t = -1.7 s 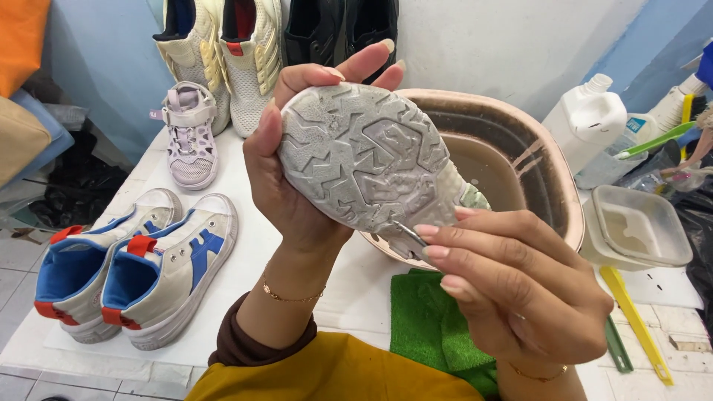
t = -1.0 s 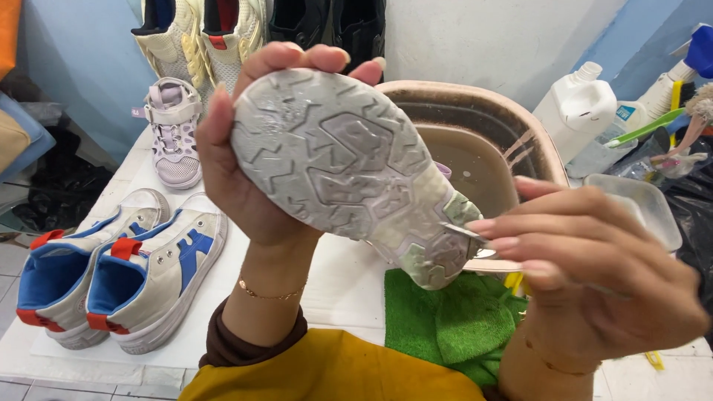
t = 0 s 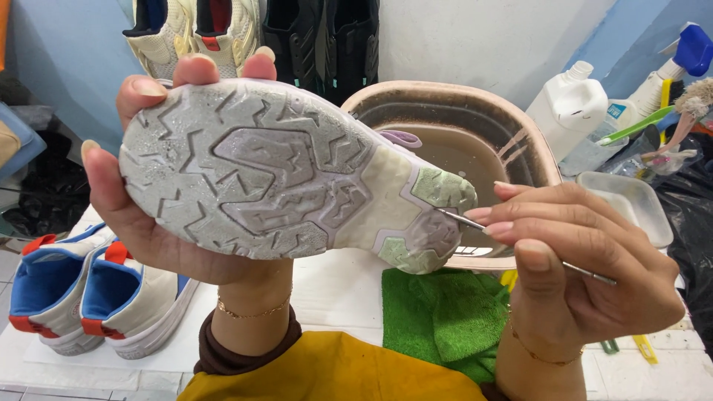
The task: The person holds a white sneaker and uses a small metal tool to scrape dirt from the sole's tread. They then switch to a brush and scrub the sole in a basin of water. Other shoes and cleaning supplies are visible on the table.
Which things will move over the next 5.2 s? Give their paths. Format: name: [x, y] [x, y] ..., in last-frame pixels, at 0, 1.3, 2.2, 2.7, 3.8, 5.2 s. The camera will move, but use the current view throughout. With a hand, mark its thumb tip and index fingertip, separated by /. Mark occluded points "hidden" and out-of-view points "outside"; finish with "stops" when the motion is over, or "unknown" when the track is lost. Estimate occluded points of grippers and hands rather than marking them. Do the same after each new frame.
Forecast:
white and lilac child's sneaker: [290, 178] [314, 161] [308, 173] [305, 174] [309, 173] [278, 135]
thin metal scraping tool: [526, 245] [543, 224] [527, 250] [510, 265] [529, 254] [481, 195]
left hand: [96, 153]/[156, 112] [149, 104]/[193, 70] [130, 129]/[192, 103] [123, 137]/[187, 107] [126, 129]/[182, 101] [117, 116]/[165, 68]
right hand: [530, 235]/[504, 231] [549, 220]/[525, 216] [529, 252]/[500, 237] [495, 264]/[470, 246] [537, 255]/[505, 234] [496, 189]/[480, 194]

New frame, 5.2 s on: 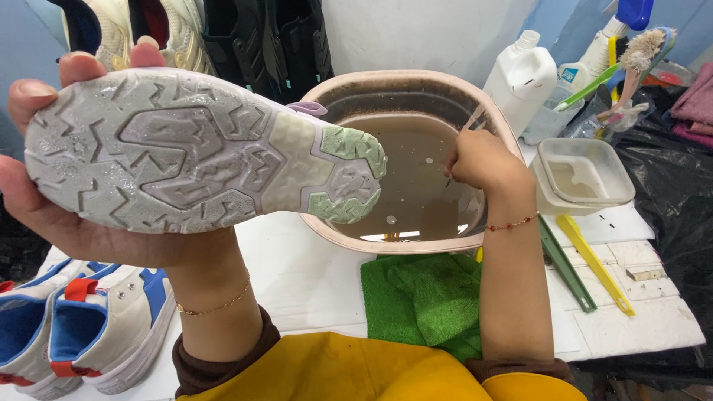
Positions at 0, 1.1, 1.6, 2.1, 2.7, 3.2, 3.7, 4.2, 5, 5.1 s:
white and lilac child's sneaker: [203, 156] [228, 164] [227, 159] [225, 158] [219, 160] [230, 173] [255, 180] [281, 189] [309, 193] [311, 195]
thin metal scraping tool: [450, 178] [468, 183] [467, 183] [478, 180] [480, 173] [437, 208] [432, 217] [435, 219] [374, 215] [373, 216]
left hand: [7, 165]/[50, 106] [18, 160]/[64, 115] [12, 174]/[40, 116] [9, 166]/[37, 122] outside/[24, 125] [26, 181]/[76, 130] [86, 161]/[163, 125] [129, 160]/[210, 132] [193, 91]/[260, 86] [195, 90]/[267, 85]
right hand: [463, 170]/[449, 177] [429, 183]/[453, 172] [450, 176]/[449, 175] [467, 174]/[459, 173] [469, 167]/[461, 166] [427, 200]/[419, 200] [415, 207]/[412, 207] [424, 217]/[414, 212] [418, 230]/[394, 232] [418, 240]/[394, 233]

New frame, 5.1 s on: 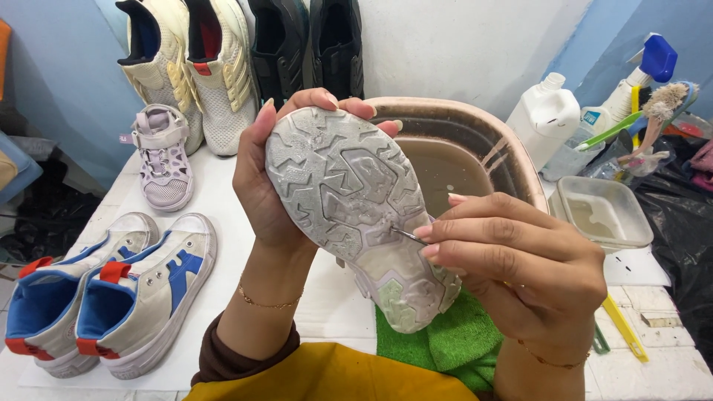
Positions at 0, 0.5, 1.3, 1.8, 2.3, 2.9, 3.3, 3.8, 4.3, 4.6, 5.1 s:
white and lilac child's sneaker: [359, 212] [356, 206] [353, 201] [350, 195] [364, 200] [384, 214] [394, 218] [404, 231] stops
thin metal scraping tool: [417, 237] [411, 227] [414, 221] [455, 237] [505, 227] [479, 265] [478, 267] [509, 267] [518, 266] [508, 268] [507, 266]
left hand: [269, 108]/[334, 110] [269, 101]/[330, 102] [270, 101]/[331, 103] [264, 107]/[326, 102] [280, 172]/[358, 144] [329, 201]/[394, 174] [345, 202]/[409, 179] [361, 232]/[422, 195] [361, 228]/[422, 192] [361, 221]/[419, 190] [355, 223]/[419, 190]
right hand: [461, 264]/[434, 255] [446, 252]/[422, 239] [448, 233]/[433, 231] [446, 236]/[433, 239] [487, 220]/[488, 215] [464, 272]/[456, 249] [470, 270]/[454, 255] [497, 265]/[491, 250] [507, 266]/[497, 249] [501, 268]/[487, 251] [498, 268]/[490, 248]

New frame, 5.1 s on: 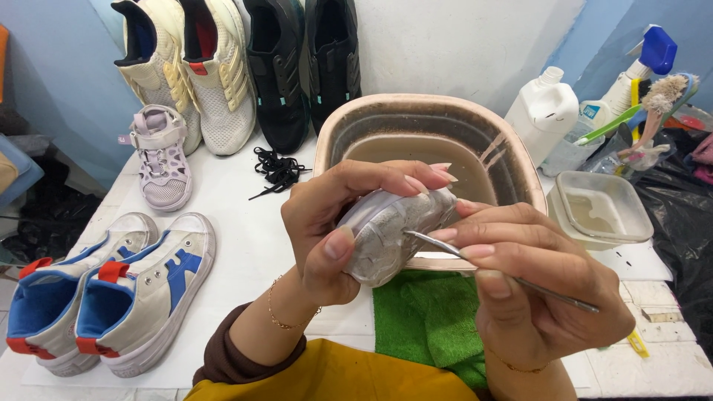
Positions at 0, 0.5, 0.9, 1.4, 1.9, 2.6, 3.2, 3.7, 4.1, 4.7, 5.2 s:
white and lilac child's sneaker: [392, 232] [393, 227] [394, 228] [380, 213] [387, 224] [386, 220] [382, 217] [384, 215] [386, 214] stops
thin metal scraping tool: [501, 271] [508, 272] [496, 287] [511, 274] [465, 265] [488, 270] [460, 268] [444, 276] [450, 261] [451, 284] [437, 276]
left hand: [344, 230]/[412, 193] [354, 263]/[422, 196] [357, 275]/[422, 199] [303, 207]/[392, 161] [329, 176]/[412, 173] [327, 165]/[409, 165] [326, 160]/[404, 160] [334, 158]/[406, 160] [337, 154]/[407, 156] stops
right hand: [493, 272]/[485, 252] [500, 273]/[492, 257] [489, 288]/[474, 270] [503, 276]/[495, 259] [456, 268]/[442, 252] [471, 265]/[458, 253] [447, 266]/[432, 253] [438, 284]/[419, 265] [439, 264]/[429, 247] [431, 284]/[417, 265] [423, 278]/[407, 259]

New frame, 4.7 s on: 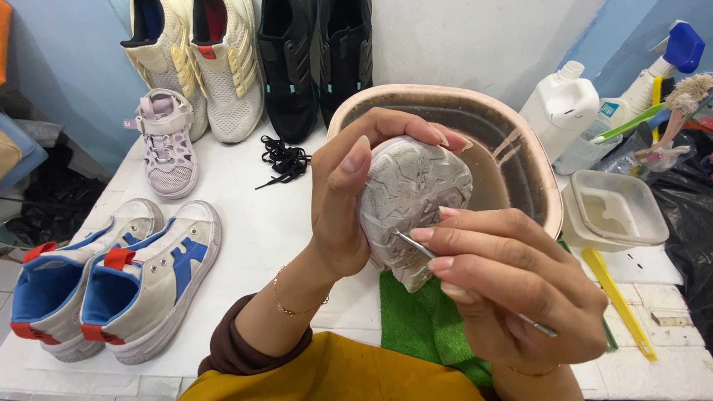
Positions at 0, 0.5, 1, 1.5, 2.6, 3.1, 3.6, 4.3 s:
white and lilac child's sneaker: [411, 207] [414, 204] [397, 184] [392, 181] [259, 143] hidden hidden [323, 187]
thin metal scraping tool: [476, 283] [461, 273] [474, 233] [490, 205] hidden [704, 252] hidden hidden
left hand: [363, 143]/[435, 149] [369, 142]/[435, 149] [348, 107]/[405, 109] [342, 102]/[394, 100] [150, 83]/[199, 49] unknown
right hand: [455, 282]/[439, 262] [447, 276]/[428, 255] [449, 227]/[442, 224] [453, 200]/[457, 208] [594, 309]/[585, 281] [683, 245]/[678, 237] [519, 254]/[526, 249] [504, 279]/[499, 269]

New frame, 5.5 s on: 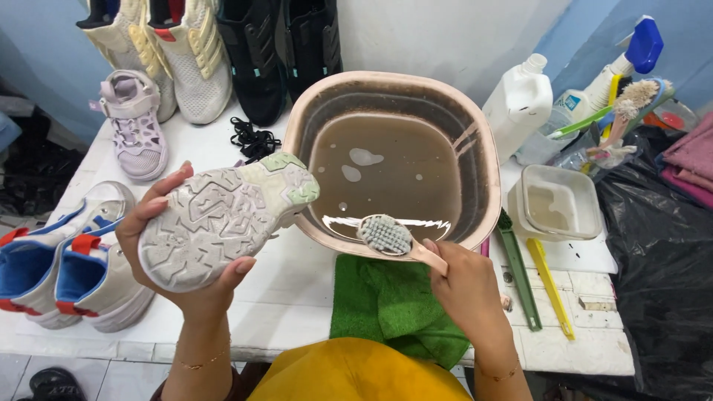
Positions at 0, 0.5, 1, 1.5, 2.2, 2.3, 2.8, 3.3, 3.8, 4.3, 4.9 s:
white and lilac child's sneaker: [226, 219] [239, 256] [273, 262] [288, 282] [317, 264] [320, 265] [322, 269] [313, 272] [315, 270] [306, 270] [305, 265]
pale pink scrubbing brush: [405, 245] [418, 267] [470, 243] [454, 216] [419, 204] [374, 239] [369, 235] [383, 211] [378, 208] [348, 246] [353, 241]
left hand: [248, 265]/[165, 207] [259, 313]/[172, 257] [295, 330]/[217, 265] [245, 322]/[231, 284] [344, 327]/[286, 267] [347, 328]/[292, 264] [345, 320]/[290, 274] [330, 337]/[275, 280] [340, 324]/[286, 262] [333, 318]/[267, 248] [336, 306]/[266, 250]
right hand: [433, 255]/[433, 268] [434, 260]/[427, 260] [458, 276]/[462, 257] [497, 245]/[463, 217] [438, 246]/[419, 204] [407, 268]/[393, 222] [407, 258]/[382, 218] [395, 246]/[378, 209] [393, 245]/[376, 207] [384, 268]/[362, 230] [381, 269]/[364, 230]

